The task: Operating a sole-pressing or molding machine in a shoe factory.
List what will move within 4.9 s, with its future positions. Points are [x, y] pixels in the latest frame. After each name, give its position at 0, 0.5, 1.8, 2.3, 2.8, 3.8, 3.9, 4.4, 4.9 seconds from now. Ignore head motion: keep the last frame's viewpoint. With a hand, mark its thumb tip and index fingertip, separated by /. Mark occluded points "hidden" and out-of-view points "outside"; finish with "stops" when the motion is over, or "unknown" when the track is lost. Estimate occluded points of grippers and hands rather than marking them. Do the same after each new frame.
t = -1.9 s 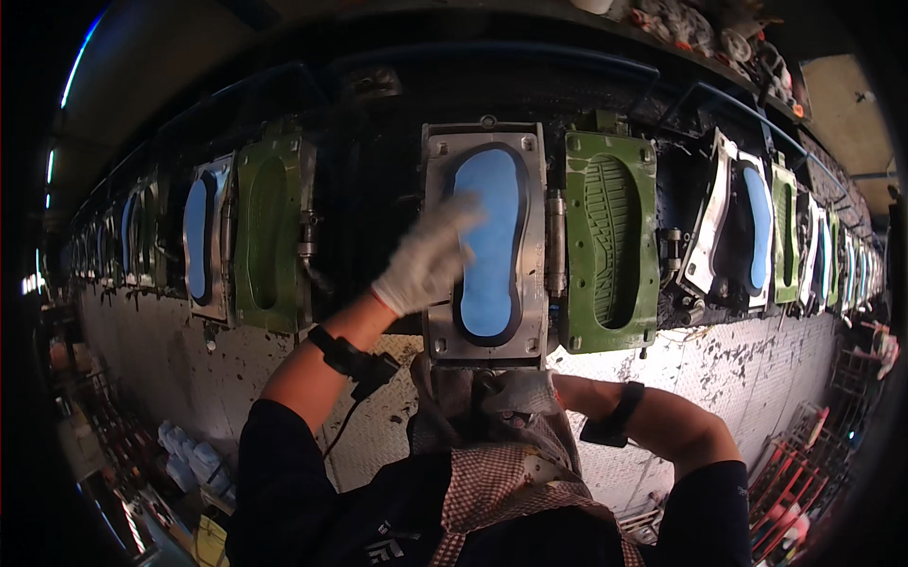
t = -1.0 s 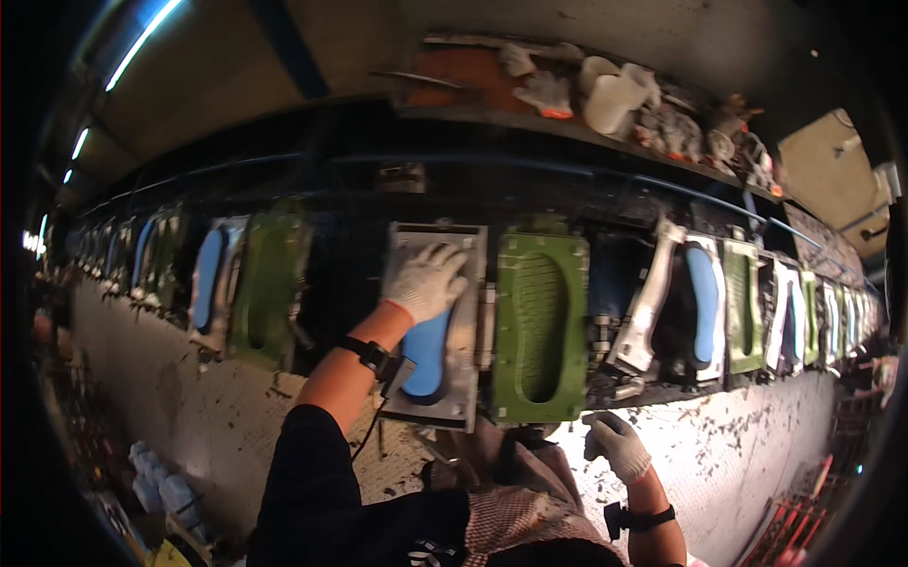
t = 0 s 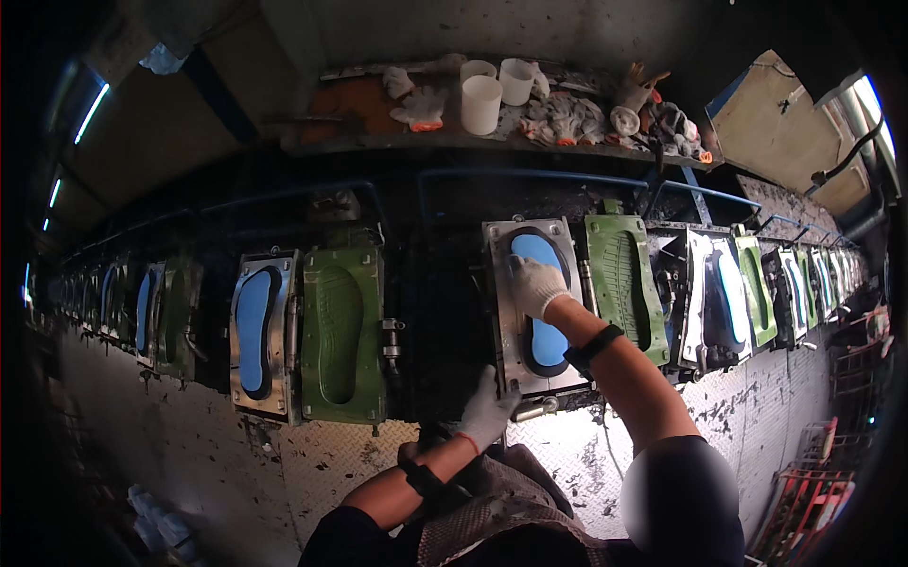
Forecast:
hinged silver mold frame: [694, 301] [694, 301] [694, 301] [694, 301] [689, 293] [715, 307] [715, 308] [725, 300] [725, 300]
metal mold latch lever: [535, 411] [535, 411] [535, 411] [566, 409] [572, 416] [572, 416] [572, 416] hidden hidden
left hand: [508, 390]/[478, 362] [536, 375]/[540, 353] [541, 375]/[564, 349] [495, 263]/[488, 243] [426, 341]/[420, 320] [720, 360]/[694, 340] [722, 360]/[695, 338] [733, 337]/[732, 327] [733, 329]/[727, 328]
right hand: [522, 278]/[520, 266] [548, 299]/[549, 275] [578, 361]/[573, 360] [570, 425]/[558, 406] [699, 348]/[697, 339] [732, 302]/[734, 282] [724, 307]/[725, 288] [735, 334]/[731, 322] [734, 323]/[732, 324]

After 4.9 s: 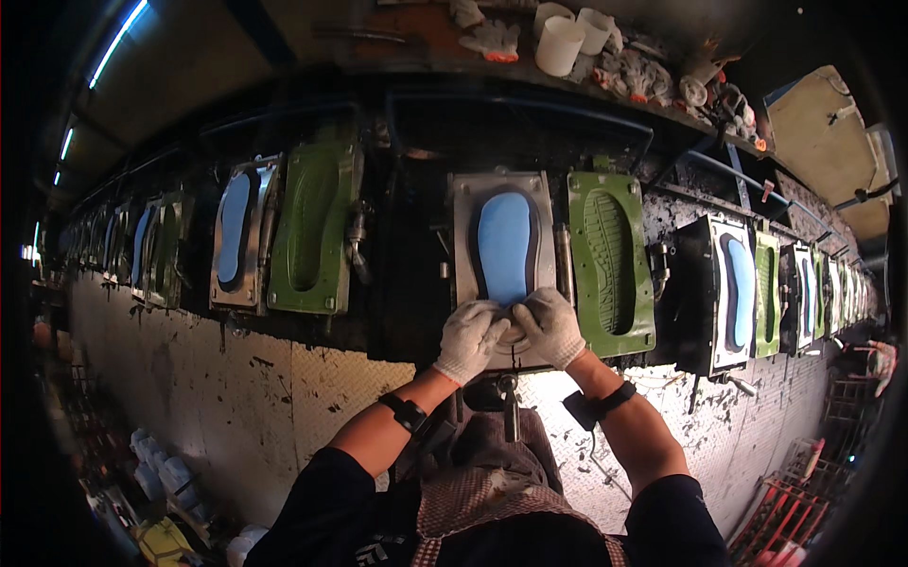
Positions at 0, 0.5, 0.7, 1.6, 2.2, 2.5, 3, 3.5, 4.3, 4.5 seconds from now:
metal mold latch lever: [511, 412] [511, 412] [511, 412] [532, 380] [533, 392] stops
left hand: [503, 318]/[496, 313] [517, 352]/[519, 329] [510, 350]/[520, 326] [443, 295]/[433, 278] [425, 311]/[423, 294] [440, 281]/[430, 259] [529, 292]/[515, 250] [500, 215]/[489, 192] [725, 344]/[732, 312] [737, 274]/[729, 247]
right hand: [517, 310]/[525, 310] [484, 211]/[501, 201] [515, 238]/[528, 223] [527, 401]/[518, 380] [561, 403]/[557, 380] [616, 387]/[613, 368] [650, 379]/[646, 367] [709, 375]/[709, 363] [720, 393]/[719, 382] [734, 379]/[732, 371]

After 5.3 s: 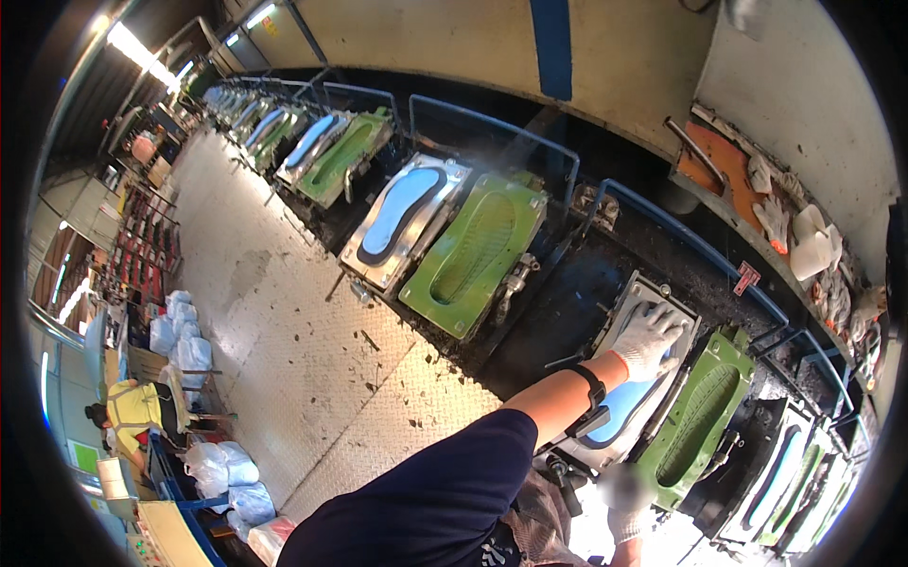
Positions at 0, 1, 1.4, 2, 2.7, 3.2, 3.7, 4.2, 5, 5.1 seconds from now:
left hand: [672, 365]/[679, 329] [747, 518]/[762, 511] [753, 513]/[775, 487] [797, 461]/[805, 434] [446, 399]/[455, 378] [370, 242]/[380, 224] [370, 245]/[380, 232] [369, 244]/[379, 231] [347, 300]/[365, 282] [359, 292]/[371, 276]
right hand: [611, 482]/[616, 475] outside outside outside [487, 513]/[490, 505] [369, 310]/[373, 311] [401, 194]/[421, 176] [404, 178]/[425, 163] [392, 386]/[397, 385] [387, 429]/[393, 422]

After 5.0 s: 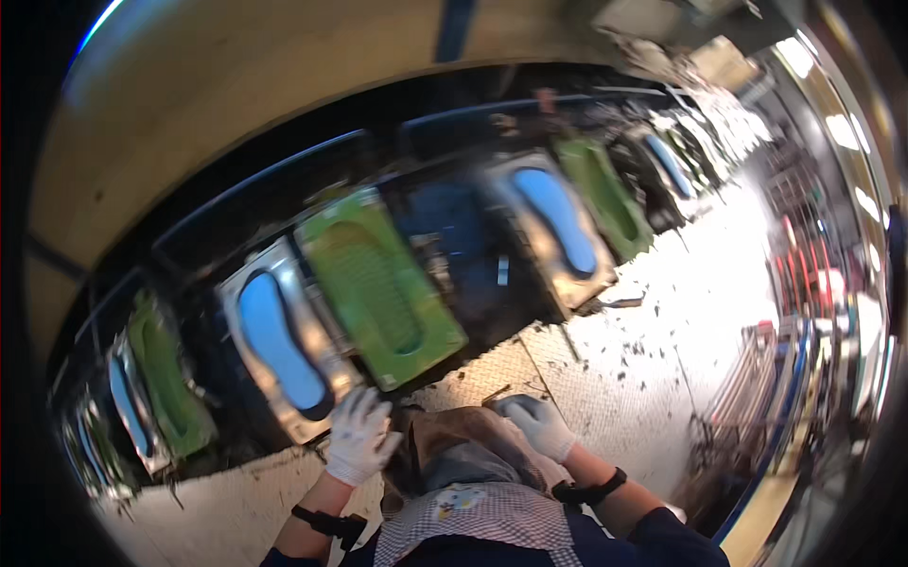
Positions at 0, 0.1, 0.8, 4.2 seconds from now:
left hand: [406, 430]/[397, 402] [401, 413]/[394, 392] [530, 436]/[524, 416] outside
right hand: [526, 406]/[517, 404] [568, 418]/[556, 415] [724, 455]/[714, 452] [711, 553]/[709, 543]

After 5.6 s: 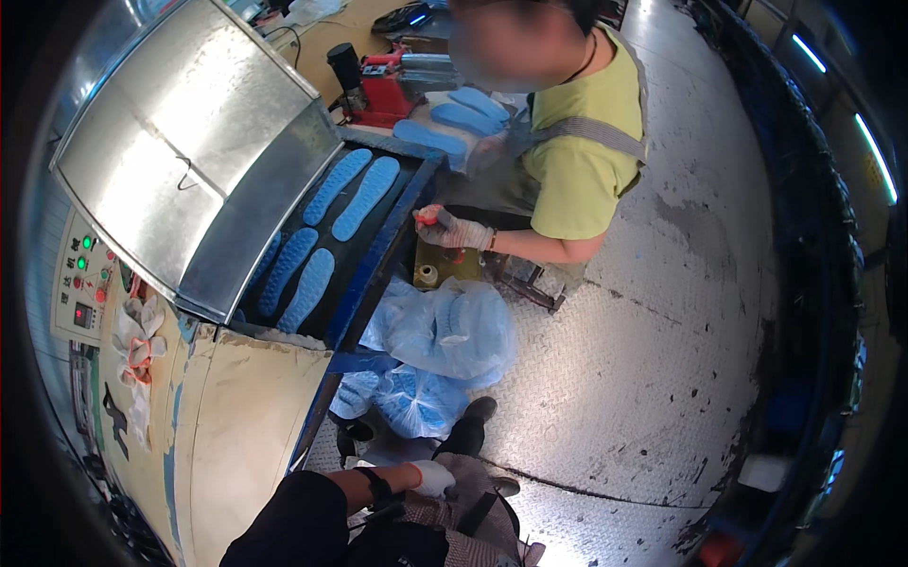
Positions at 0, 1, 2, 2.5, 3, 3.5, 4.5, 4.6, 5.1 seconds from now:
left hand: [440, 496]/[443, 490] [436, 491]/[438, 486] [407, 514]/[406, 511] [467, 475]/[454, 462] [496, 467]/[496, 459] [496, 458]/[494, 450] [496, 468]/[507, 458] [496, 477]/[508, 465] [504, 458]/[506, 448]
right hand: [519, 536]/[520, 539] [535, 510]/[538, 513] [555, 528]/[557, 529] [556, 506]/[560, 501] [506, 511]/[513, 505] [512, 511]/[513, 509] [539, 513]/[544, 515] [534, 504]/[552, 507] [527, 493]/[534, 494]

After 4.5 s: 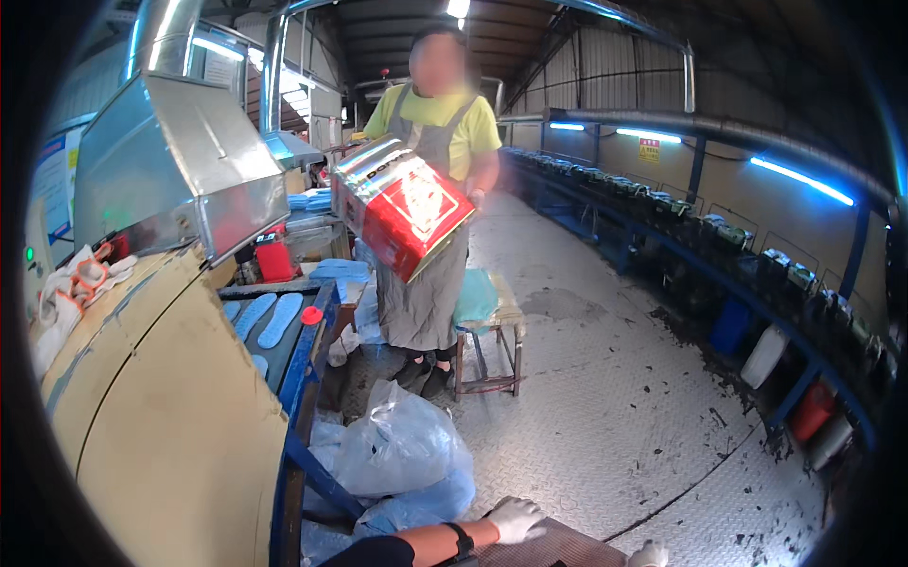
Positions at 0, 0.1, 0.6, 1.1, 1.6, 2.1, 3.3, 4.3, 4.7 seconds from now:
left hand: [542, 520]/[543, 505] [552, 526]/[551, 510] [540, 504]/[533, 501] [536, 506]/[533, 502] [544, 505]/[536, 505] [533, 504]/[522, 504] stops
right hand: [633, 539]/[640, 540] [619, 542]/[637, 530] [600, 531]/[608, 534] [598, 533]/[605, 536] [605, 533]/[608, 537] [596, 531]/[598, 537] [604, 533]/[610, 536] stops

